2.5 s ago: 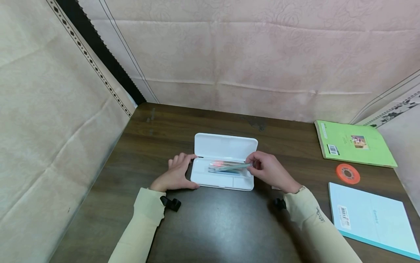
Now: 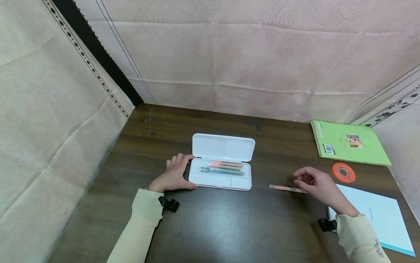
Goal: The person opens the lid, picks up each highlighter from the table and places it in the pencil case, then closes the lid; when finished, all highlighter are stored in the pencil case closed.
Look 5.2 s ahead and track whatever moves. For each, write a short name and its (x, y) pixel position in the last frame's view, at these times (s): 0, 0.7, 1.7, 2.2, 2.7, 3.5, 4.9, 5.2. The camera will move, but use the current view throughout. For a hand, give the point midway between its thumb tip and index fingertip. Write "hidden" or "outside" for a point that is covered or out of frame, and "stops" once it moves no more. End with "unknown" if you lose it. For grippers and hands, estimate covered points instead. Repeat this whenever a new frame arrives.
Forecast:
pink highlighter: (288, 188) (288, 189) (283, 173) (255, 163) (228, 166) (213, 177) stops
right hand: (294, 180) (296, 191) (293, 178) (263, 167) (238, 169) (219, 179) (242, 146) (249, 142)

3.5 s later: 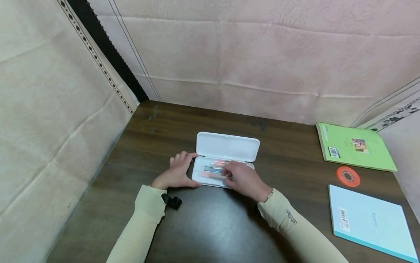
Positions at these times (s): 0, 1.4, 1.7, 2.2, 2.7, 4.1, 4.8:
white hinged pencil case: (226, 160) (226, 160) (226, 160) (226, 161) (225, 164) (224, 172) (223, 172)
right hand: (223, 178) (247, 146) (254, 142) (253, 143) (254, 147) (245, 173) (245, 174)

